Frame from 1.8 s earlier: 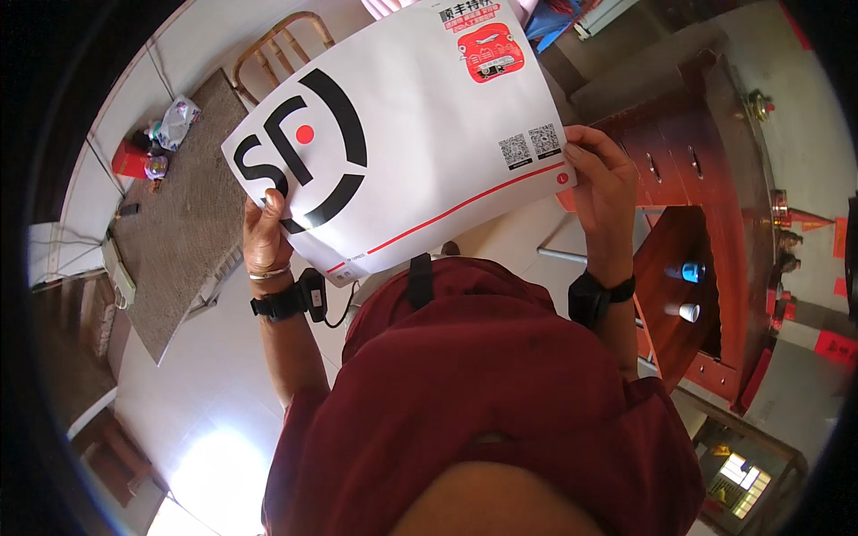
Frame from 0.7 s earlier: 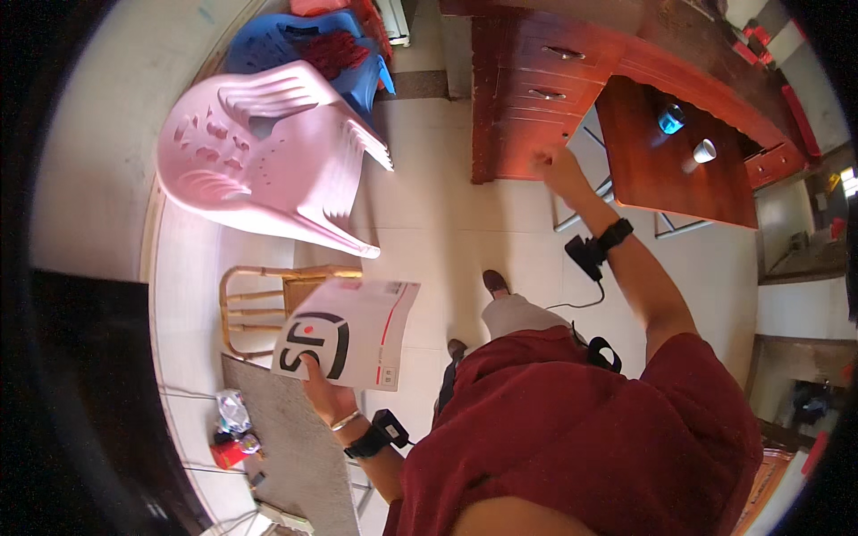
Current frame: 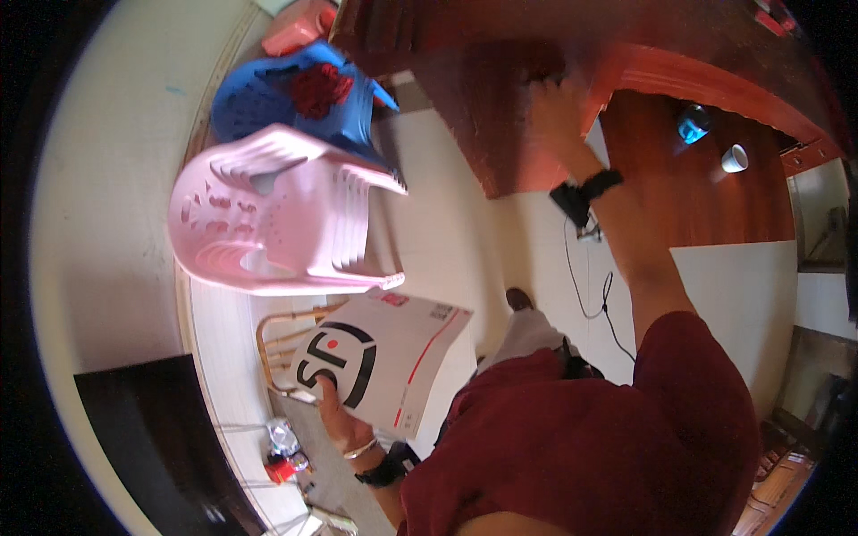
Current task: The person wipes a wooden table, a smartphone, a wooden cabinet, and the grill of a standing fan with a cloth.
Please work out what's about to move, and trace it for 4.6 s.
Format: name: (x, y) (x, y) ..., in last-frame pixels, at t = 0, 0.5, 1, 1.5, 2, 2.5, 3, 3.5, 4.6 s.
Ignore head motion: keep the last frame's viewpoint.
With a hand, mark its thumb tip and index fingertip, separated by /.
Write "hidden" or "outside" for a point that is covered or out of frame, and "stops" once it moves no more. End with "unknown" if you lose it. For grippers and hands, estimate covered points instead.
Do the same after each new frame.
white SF courier envelope: (382, 359) (331, 300) (537, 236) (573, 153) (543, 82) (562, 65) (537, 5) hidden hidden
red wooden cabinet drawer: (539, 74) (572, 180) (678, 116) (678, 116) (678, 116) (574, 134) (548, 50) (534, 59) (534, 59)
left hand: (320, 378)/(328, 357) (200, 413)/(214, 356) (368, 285)/(405, 240) (481, 314)/(501, 292) (432, 253)/(446, 241) (457, 232)/(472, 227) (464, 192)/(477, 191) (396, 219)/(413, 217) (500, 405)/(504, 401)
right hand: (535, 114)/(537, 93) (564, 235)/(567, 202) (671, 246)/(663, 216) (652, 98)/(648, 97) (594, 49)/(602, 44) (600, 138)/(599, 106) (579, 21)/outside (469, 94)/(451, 97) outside

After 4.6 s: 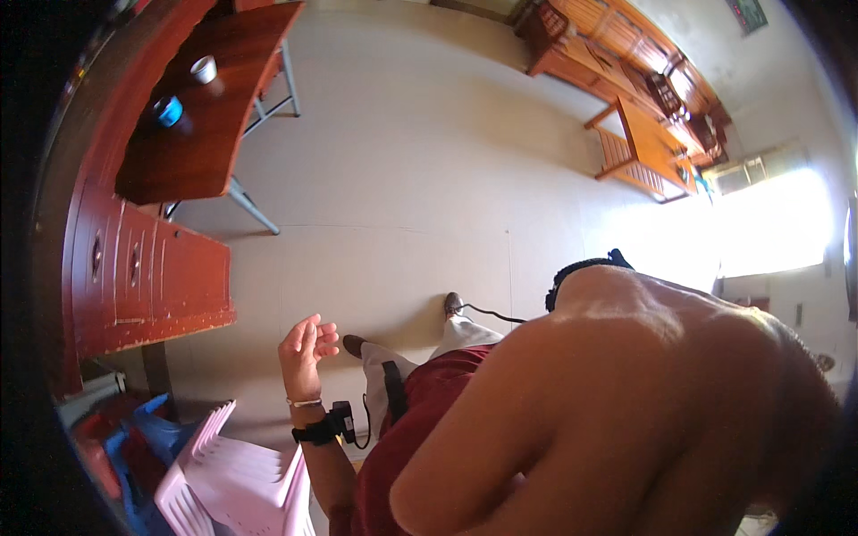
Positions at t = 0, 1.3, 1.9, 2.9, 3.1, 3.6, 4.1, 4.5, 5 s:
light grey cloth: hidden (690, 160) (690, 160) (690, 160) (690, 160) (693, 168) (699, 163) (688, 143) (689, 158)
left hand: (309, 323)/(319, 318) (622, 81)/(619, 84) (653, 124)/(649, 125) (697, 130)/(695, 131) (698, 128)/(695, 129) (724, 141)/(721, 141) (726, 148)/(724, 149) stops
right hand: (644, 508)/(627, 535) (679, 159)/(677, 158) (689, 212)/(685, 212) (727, 175)/(726, 175) (726, 170)/(725, 170) (716, 161)/(715, 156) (713, 150)/(712, 147) (712, 147)/(712, 144) (716, 157)/(714, 152)

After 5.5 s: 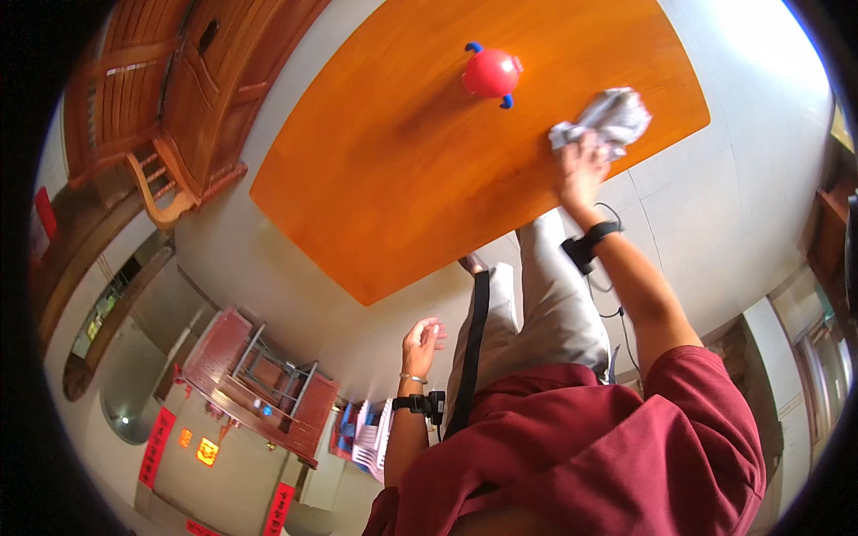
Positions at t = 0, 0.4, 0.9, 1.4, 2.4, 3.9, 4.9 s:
light grey cloth: (606, 123) (425, 113) (405, 248) (550, 192) (383, 349) (200, 234) (180, 170)
left hand: (439, 326)/(440, 319) (432, 343)/(434, 336) (425, 379)/(429, 376) (425, 387)/(427, 381) (393, 394)/(396, 393) (221, 285)/(225, 285) (150, 177)/(153, 178)
right hand: (575, 165)/(576, 144) (418, 176)/(409, 161) (418, 277)/(407, 275) (487, 235)/(492, 217) (348, 383)/(351, 383) (158, 249)/(161, 249) (171, 100)/(174, 94)

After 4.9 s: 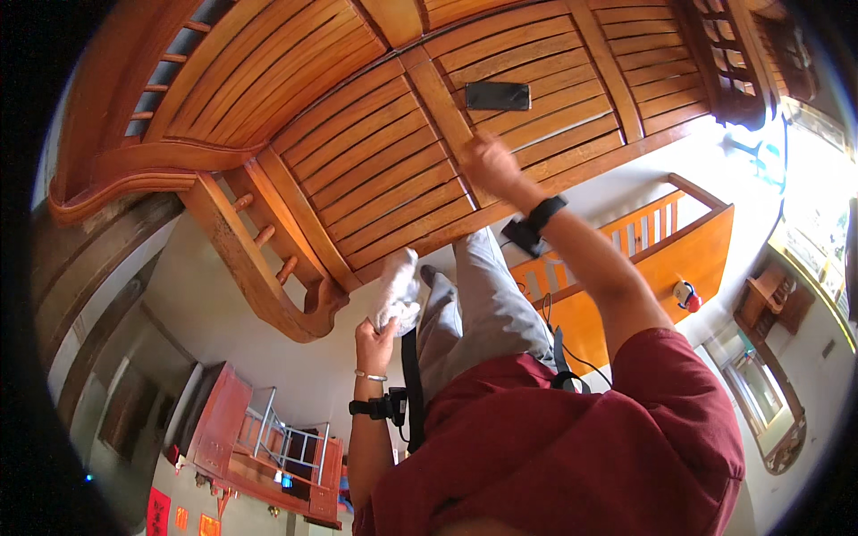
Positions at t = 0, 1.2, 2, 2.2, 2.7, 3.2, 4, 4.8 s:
light grey cloth: (398, 292) (396, 295) (407, 292) (414, 290) (408, 290) (410, 291) (417, 383) (541, 399)
black smartphone: (497, 95) (484, 112) (467, 130) (466, 130) (465, 130) (454, 128) (450, 170) hidden
left hand: (394, 321)/(387, 320) (408, 330)/(400, 331) (418, 326)/(410, 325) (423, 323)/(415, 322) (420, 323)/(412, 323) (422, 324)/(414, 323) (416, 402)/(406, 392) (533, 404)/(530, 402)
right hand: (461, 170)/(464, 158) (489, 123)/(492, 97) (464, 154)/(479, 122) (464, 154)/(480, 123) (466, 154)/(482, 125) (462, 152)/(472, 121) (453, 207)/(465, 201) (472, 351)/(473, 355)

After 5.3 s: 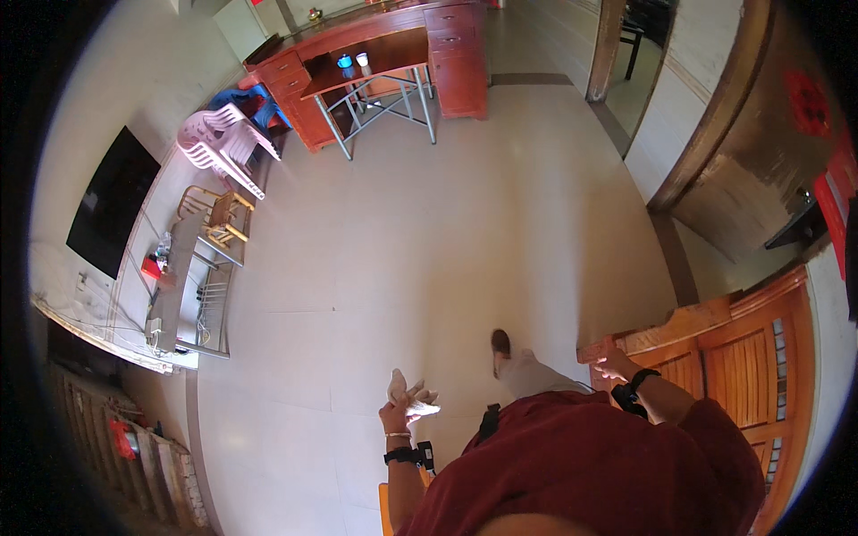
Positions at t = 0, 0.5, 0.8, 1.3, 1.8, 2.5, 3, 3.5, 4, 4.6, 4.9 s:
light grey cloth: (413, 398) (362, 302) (339, 212) (296, 159) (354, 56) (381, 50) (366, 52) (363, 44) (415, 32) (362, 48) (404, 36)
white paper cup: (362, 59) (362, 59) (362, 59) (362, 59) (362, 59) (362, 59) (360, 36) (353, 20) (335, 12) (310, 3) (310, 3)
left hand: (404, 395)/(407, 397) (348, 289)/(348, 297) (319, 207)/(327, 210) (290, 152)/(293, 159) (351, 63)/(351, 58) (334, 59)/(335, 62) (341, 54)/(338, 55) (354, 43)/(353, 43) (346, 50)/(345, 52) (346, 73)/(343, 61) (336, 72)/(332, 65)
right hand: (593, 366)/(595, 367) (543, 260)/(547, 261) (464, 183)/(470, 185) (388, 122)/(391, 123) (354, 56)/(356, 61) (370, 59)/(374, 56) (364, 57)/(362, 55) (362, 48)/(360, 47) (413, 35)/(416, 33) (370, 50)/(368, 50) (400, 41)/(401, 40)

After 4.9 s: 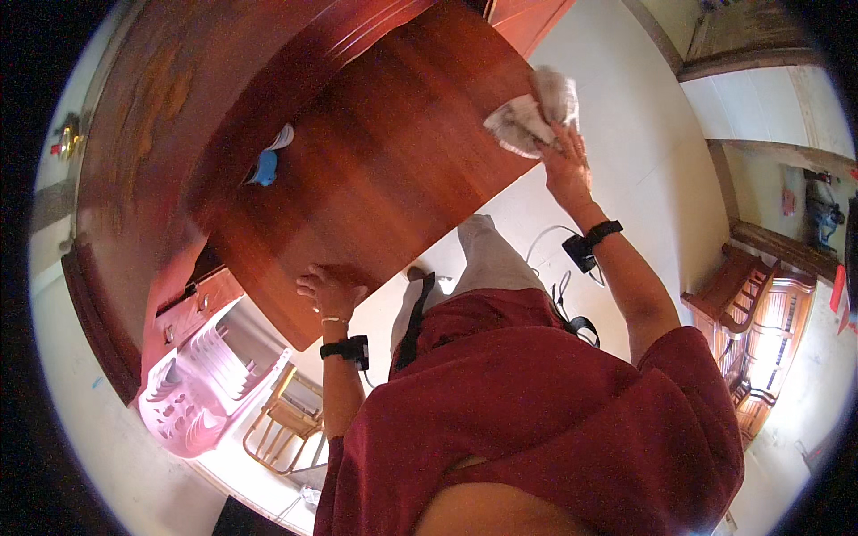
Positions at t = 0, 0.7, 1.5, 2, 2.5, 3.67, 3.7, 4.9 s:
light grey cloth: (534, 114) (372, 416) (217, 513) (398, 409) (491, 335) (564, 407) (564, 409) (554, 449)
left hand: (365, 290)/(312, 264) (388, 483)/(379, 473) (348, 449)/(336, 437) (353, 458)/(342, 444) (376, 452)/(366, 436) (435, 464)/(441, 441) (444, 464)/(451, 439) (666, 400)/(679, 377)
right hand: (548, 159)/(541, 148) (403, 430)/(385, 428) (253, 524)/(243, 522) (435, 429)/(418, 422) (476, 359)/(465, 343) (565, 408)/(568, 409) (559, 419)/(563, 419) (537, 460)/(536, 461)

